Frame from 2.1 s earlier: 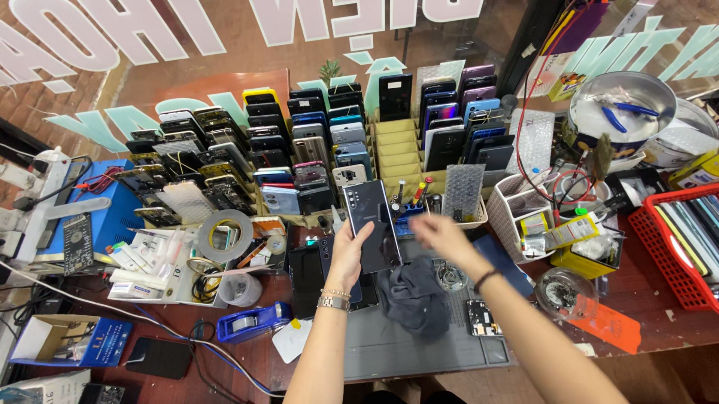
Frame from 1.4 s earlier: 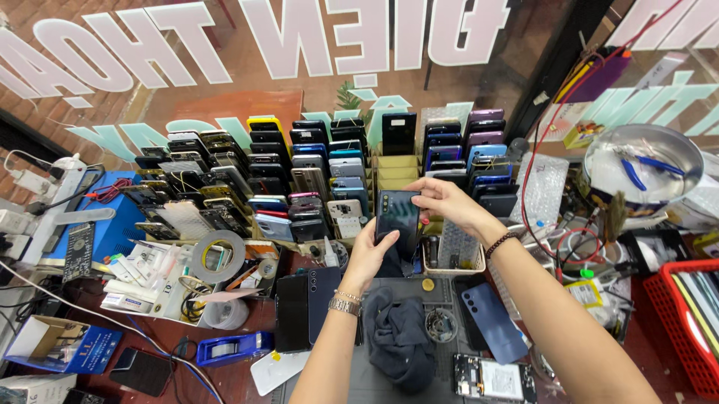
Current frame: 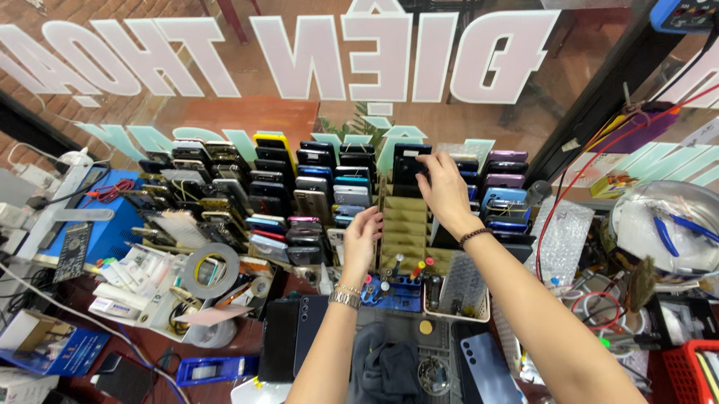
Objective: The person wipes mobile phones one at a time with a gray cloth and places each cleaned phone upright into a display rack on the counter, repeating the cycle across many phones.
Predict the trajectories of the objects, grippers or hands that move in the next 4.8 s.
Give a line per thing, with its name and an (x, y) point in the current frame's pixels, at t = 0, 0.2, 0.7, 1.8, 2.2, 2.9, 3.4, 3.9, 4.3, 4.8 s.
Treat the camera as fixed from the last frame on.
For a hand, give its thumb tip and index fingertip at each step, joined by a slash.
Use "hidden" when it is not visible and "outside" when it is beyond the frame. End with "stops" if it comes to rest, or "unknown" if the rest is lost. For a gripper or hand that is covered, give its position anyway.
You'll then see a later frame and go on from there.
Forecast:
gray cloth: (384, 366) (384, 366) (384, 366) (406, 375) (367, 330) (410, 309) (414, 340) (410, 328) (451, 321) (393, 367)
glossy dark phone: (409, 177) (423, 169) stops
matte navy phone: (309, 331) (309, 331) (324, 325) (367, 318) (346, 316) (409, 363) (390, 308) (397, 336) (403, 364) (393, 294)
left hand: (372, 219)/(376, 209) (343, 232)/(351, 225) (316, 273)/(318, 269) (369, 280)/(382, 280) (354, 275)/(384, 276) (417, 302)/(425, 292) (389, 261)/(388, 255) (394, 278)/(427, 279) (404, 301)/(411, 290) (396, 262)/(398, 252)
right hand: (418, 176)/(419, 160) (398, 204)/(398, 194) (356, 284)/(353, 289) (408, 368)/(403, 322) (385, 323)/(386, 292) (423, 262)/(436, 251) (410, 306)/(408, 296) (406, 289)/(421, 264) (450, 280)/(465, 272) (440, 253)/(446, 236)

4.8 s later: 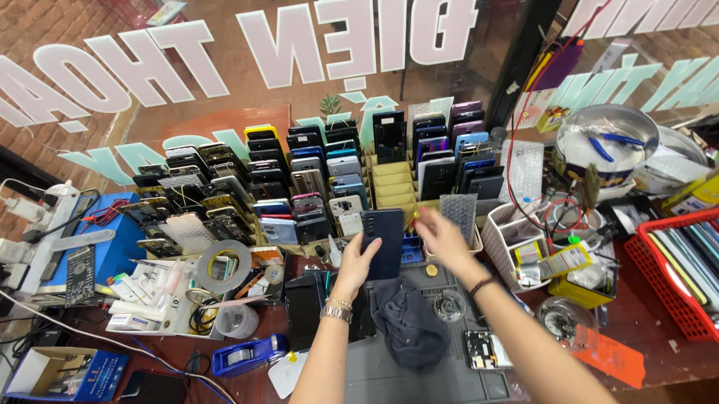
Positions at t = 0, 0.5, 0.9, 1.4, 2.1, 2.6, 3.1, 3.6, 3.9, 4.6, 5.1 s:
gray cloth: (409, 323) (409, 323) (409, 323) (409, 323) (409, 323) (409, 323) (409, 323) (409, 323) (407, 325) (363, 272) (381, 269)
matte navy phone: (382, 244) (389, 142) (377, 154) (380, 162) (383, 153) stops
black phone with silver edge: (361, 316) (361, 316) (361, 316) (361, 316) (361, 316) (361, 316) (343, 302) (352, 297) (334, 287) (360, 315) (362, 285)
left hand: (380, 241)/(379, 232) (359, 187)/(352, 173) (366, 183)/(357, 164) (368, 195)/(361, 176) (341, 197)/(345, 189) (317, 250)/(323, 246) (354, 294)/(338, 291) (362, 286)/(347, 282) (337, 268)/(340, 264) (356, 258)/(376, 253) (365, 256)/(391, 255)
right hand: (417, 224)/(419, 209) (403, 145)/(405, 136) (381, 163)/(380, 156) (383, 173)/(380, 166) (373, 170)/(373, 167) (367, 248)/(372, 260) (365, 300)/(368, 285) (375, 283)/(377, 276) (390, 295)/(392, 272) (369, 278)/(366, 250) (387, 302)/(377, 271)

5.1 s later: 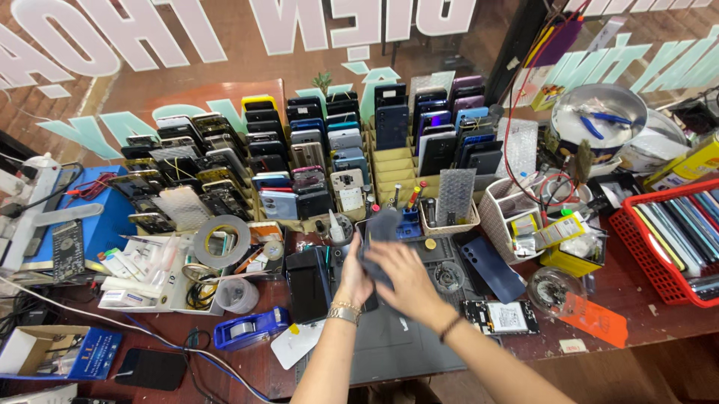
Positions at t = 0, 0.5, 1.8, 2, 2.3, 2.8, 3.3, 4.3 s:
gray cloth: (382, 241) (406, 244) (382, 198) (385, 224) (403, 271) (397, 284) stops
black phone with silver edge: (364, 256) (390, 270) (378, 242) (364, 222) (340, 216) (388, 206) (380, 135) (383, 138)
left hand: (356, 237)/(383, 237) (394, 254)/(397, 241) (353, 212)/(374, 213) (344, 207)/(372, 202) (317, 201)/(334, 197) (397, 210)/(386, 180) (348, 180)/(344, 170) (300, 240)/(308, 240)
right hand: (381, 280)/(371, 250) (401, 226)/(401, 205) (377, 225)/(376, 202) (384, 229)/(384, 207) (397, 274)/(398, 257) (392, 192)/(386, 179) (382, 143)/(382, 134) (357, 198)/(354, 196)

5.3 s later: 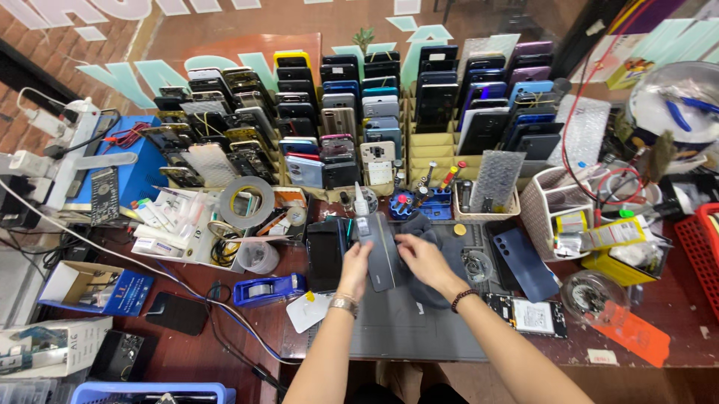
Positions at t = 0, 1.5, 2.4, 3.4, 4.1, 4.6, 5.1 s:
gray cloth: (431, 267) (482, 227) (428, 219) (421, 270) (416, 279) stops
gray phone with stripe: (380, 251) (377, 237) (408, 250) (353, 203) (442, 188) (441, 110) (427, 128)
left hand: (374, 239)/(378, 237) (370, 216)/(393, 208) (412, 237)/(417, 226) (332, 184)/(364, 183) (432, 203)/(425, 173) (399, 143)/(398, 120) (395, 162)/(390, 140)
right hand: (397, 247)/(395, 234) (507, 190)/(484, 190) (430, 197)/(446, 176) (411, 267)/(412, 247) (439, 178)/(437, 174) (428, 122)/(426, 110) (416, 144)/(412, 136)

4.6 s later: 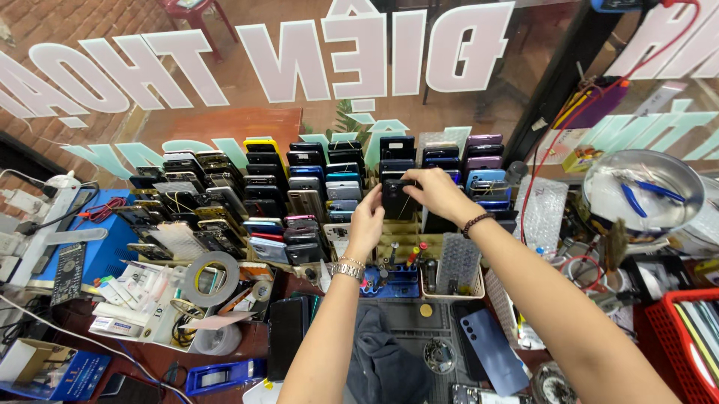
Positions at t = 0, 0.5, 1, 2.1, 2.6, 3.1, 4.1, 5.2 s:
gray cloth: (384, 359) (384, 359) (384, 359) (384, 359) (384, 359) (394, 321) (400, 297) (404, 304)
black phone with blue edge: (284, 337) (284, 337) (284, 337) (301, 321) (330, 318) (339, 309) (380, 303) (373, 283)
left hand: (380, 206)/(379, 184) (377, 222)/(373, 200) (367, 229)/(370, 216) (312, 305)/(293, 292) (341, 291)/(348, 280) (327, 271)/(362, 271) (373, 255)/(390, 261) (375, 245)/(380, 240)
right hand: (404, 189)/(403, 178) (396, 206)/(392, 198) (373, 202)/(373, 194) (325, 305)/(330, 298) (387, 307)/(388, 288) (420, 315)/(420, 292) (400, 254)/(403, 230) (398, 268)/(408, 243)

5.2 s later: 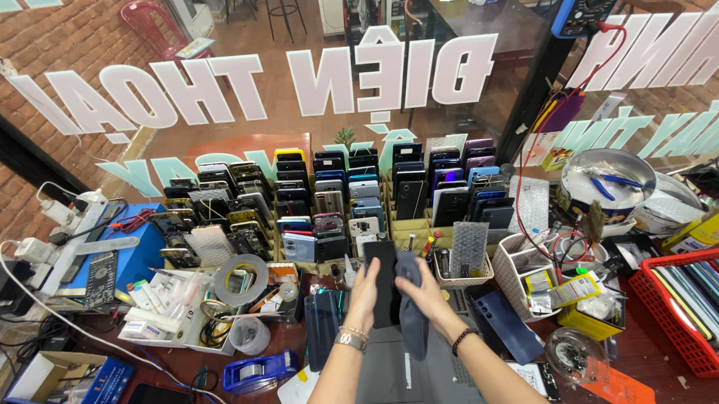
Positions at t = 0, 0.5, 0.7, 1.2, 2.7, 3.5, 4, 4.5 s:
gray cloth: (411, 303) (409, 311) (413, 327) (406, 341) (385, 363) (385, 363) (390, 354) (393, 336)
black phone with blue edge: (383, 283) (355, 282) (359, 277) (340, 260) (391, 229) (395, 218) stops
left hand: (375, 260)/(378, 257) (341, 264)/(343, 262) (351, 263)/(348, 253) (330, 252)/(328, 247) (380, 247)/(373, 227) (353, 245)/(359, 242) (319, 321)/(301, 321) (331, 328)/(305, 317)
right hand: (398, 279)/(404, 257) (401, 311)/(397, 285) (400, 348)/(389, 315) (381, 306)/(391, 298) (393, 230)/(393, 223) (355, 243)/(360, 243) (361, 342)/(350, 299) (397, 340)/(385, 319)

